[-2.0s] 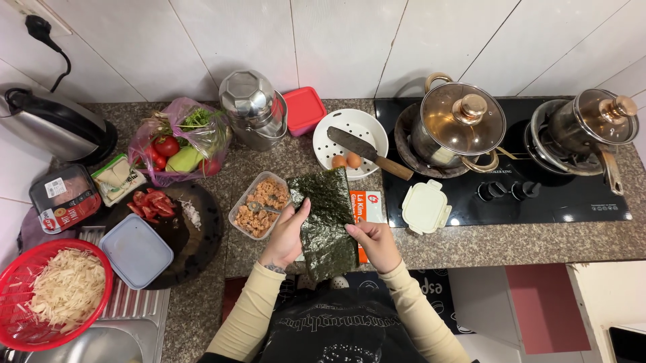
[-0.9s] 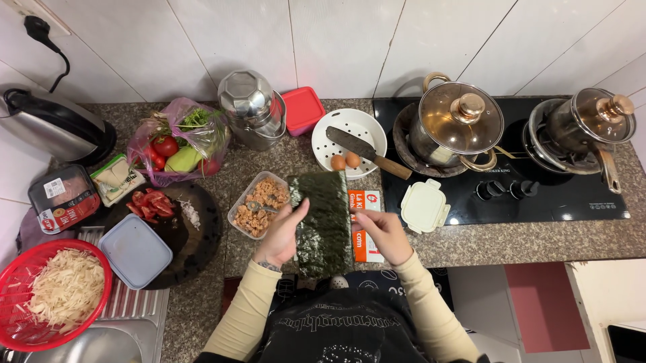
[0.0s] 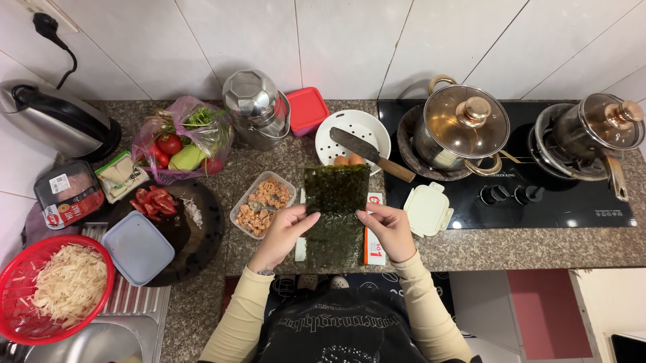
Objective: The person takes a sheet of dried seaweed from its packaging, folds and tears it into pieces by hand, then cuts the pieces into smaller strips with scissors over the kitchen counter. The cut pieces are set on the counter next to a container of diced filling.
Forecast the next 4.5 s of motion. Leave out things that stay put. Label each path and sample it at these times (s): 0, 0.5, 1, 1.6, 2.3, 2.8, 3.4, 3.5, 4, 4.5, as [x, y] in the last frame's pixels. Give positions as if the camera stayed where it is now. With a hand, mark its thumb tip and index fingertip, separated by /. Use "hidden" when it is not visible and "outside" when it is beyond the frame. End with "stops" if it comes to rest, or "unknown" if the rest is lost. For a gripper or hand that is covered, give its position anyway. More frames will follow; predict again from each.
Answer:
dark green seaweed sheet: [335, 213] [334, 227] [337, 226] [339, 226] [342, 210] [344, 222] [333, 214] [333, 212] [331, 203] [339, 217]
left hand: [316, 217]/[298, 230] [298, 215]/[311, 207] [331, 229]/[329, 204] [336, 240]/[329, 203] [340, 236]/[341, 236] [339, 246]/[329, 250] [331, 240]/[328, 241] [328, 238]/[320, 242] [335, 233]/[338, 232] [334, 238]/[337, 238]
right hand: [361, 217]/[361, 215] [373, 214]/[364, 209] [376, 211]/[368, 194] [371, 205]/[365, 207] [372, 203]/[366, 201] [367, 201]/[362, 202] [358, 212]/[359, 218] [361, 212]/[359, 213] [356, 219]/[351, 226] [368, 207]/[363, 211]

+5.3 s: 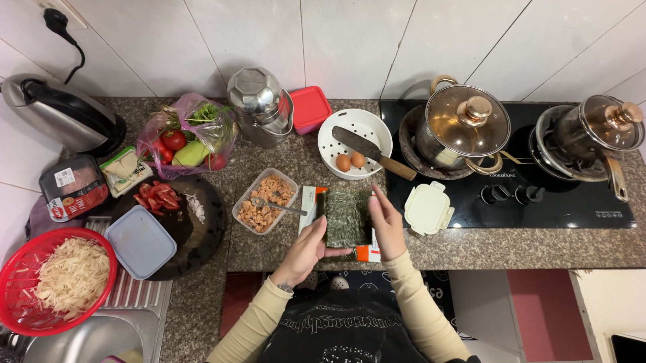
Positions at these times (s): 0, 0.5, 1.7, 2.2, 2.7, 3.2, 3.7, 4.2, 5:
dark green seaweed sheet: [346, 218] [347, 208] [353, 204] [348, 214] [363, 210] [368, 211] [353, 231] [370, 236] [400, 226]
dark green seaweed sheet: [321, 206] [321, 206] [321, 206] [321, 206] [321, 206] [321, 206] [321, 206] [338, 223] [341, 225]
left hand: [323, 220]/[344, 215] [321, 219]/[335, 216] [336, 225]/[341, 222] [347, 228]/[348, 216] [365, 240]/[363, 220] [369, 239]/[368, 234] [345, 231]/[346, 230] [337, 225]/[340, 225] [333, 230]/[326, 228]
right hand: [374, 203]/[369, 192] [341, 242]/[369, 193] [338, 242]/[356, 205] [338, 250]/[359, 208] [351, 255]/[373, 211] [356, 256]/[375, 212] [370, 246]/[377, 219] [382, 250]/[382, 229] [404, 244]/[405, 224]

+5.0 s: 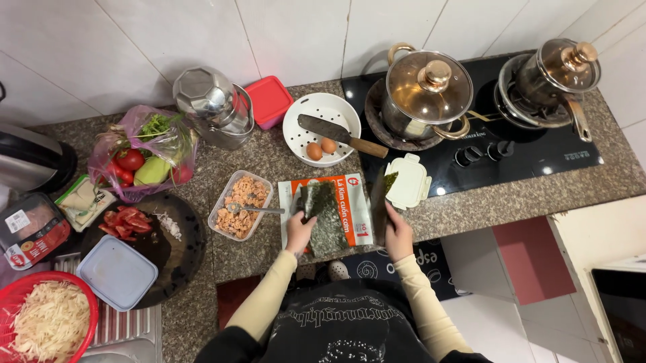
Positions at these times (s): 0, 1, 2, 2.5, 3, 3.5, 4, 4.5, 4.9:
dark green seaweed sheet: [381, 204] [318, 209] [319, 217] [315, 217] [318, 216] [320, 222] stops
dark green seaweed sheet: [322, 214] hidden [337, 242] stops
left hand: [316, 220]/[309, 218] [288, 218]/[295, 205] [303, 220]/[291, 191] [314, 228]/[310, 208] [311, 224]/[311, 210] [304, 221]/[309, 210] [299, 216]/[300, 208] [295, 216]/[295, 208] [307, 218]/[303, 204]
right hand: [386, 221]/[385, 201] [334, 203]/[341, 210] [353, 201]/[337, 185] [327, 207]/[324, 197] [330, 204]/[328, 199] [332, 201]/[327, 196] [329, 200]/[326, 199] [329, 207]/[328, 206] [320, 220]/[323, 221]

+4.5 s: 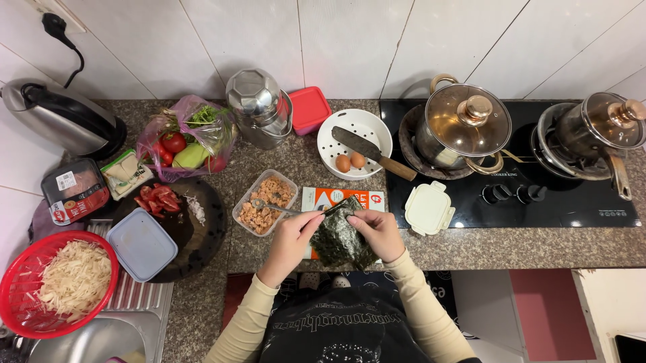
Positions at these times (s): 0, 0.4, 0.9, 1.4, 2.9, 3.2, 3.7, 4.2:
dark green seaweed sheet: [339, 232] [339, 231] [344, 229] [344, 231] [352, 240] [351, 237] stops
left hand: [321, 221]/[322, 213] [333, 225]/[331, 211] [341, 224]/[339, 220] [334, 220]/[333, 217] [328, 244]/[326, 253] [324, 239]/[326, 244] [327, 237]/[338, 236] [339, 232]/[335, 213]
right hand: [353, 218]/[351, 217] [342, 229]/[345, 230] [351, 236]/[355, 236] [356, 238]/[361, 238] [353, 218]/[352, 218] [356, 219]/[356, 216] [372, 232]/[366, 236] [382, 232]/[376, 222]

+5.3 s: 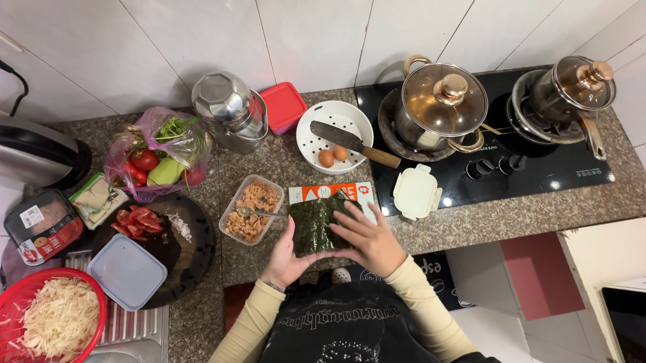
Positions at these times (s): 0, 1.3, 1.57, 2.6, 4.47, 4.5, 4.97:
dark green seaweed sheet: [321, 224] [318, 226] [314, 222] [304, 223] hidden hidden hidden
left hand: [289, 219]/[316, 213] [321, 263]/[325, 222] [320, 247]/[328, 234] [311, 247]/[318, 239] unknown
right hand: [340, 253]/[336, 222] [340, 247]/[344, 240] [332, 245]/[335, 238] [323, 245]/[324, 239] outside outside outside

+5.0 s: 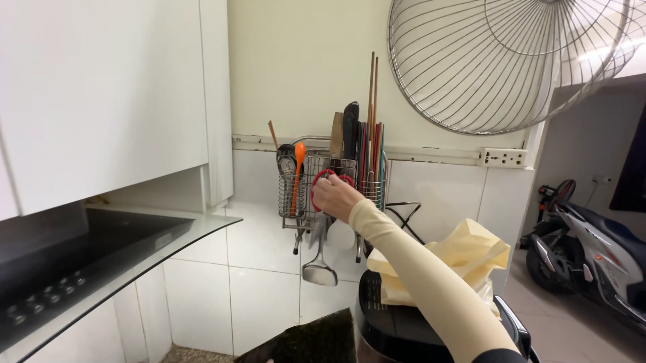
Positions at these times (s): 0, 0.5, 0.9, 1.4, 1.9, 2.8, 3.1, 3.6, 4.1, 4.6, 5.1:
red-handled scissors: [327, 199] [342, 189] outside outside outside hidden hidden hidden hidden hidden hidden
right hand: [332, 202]/[327, 199] [360, 194]/[348, 180] outside/[279, 343] outside outside outside outside outside outside outside outside

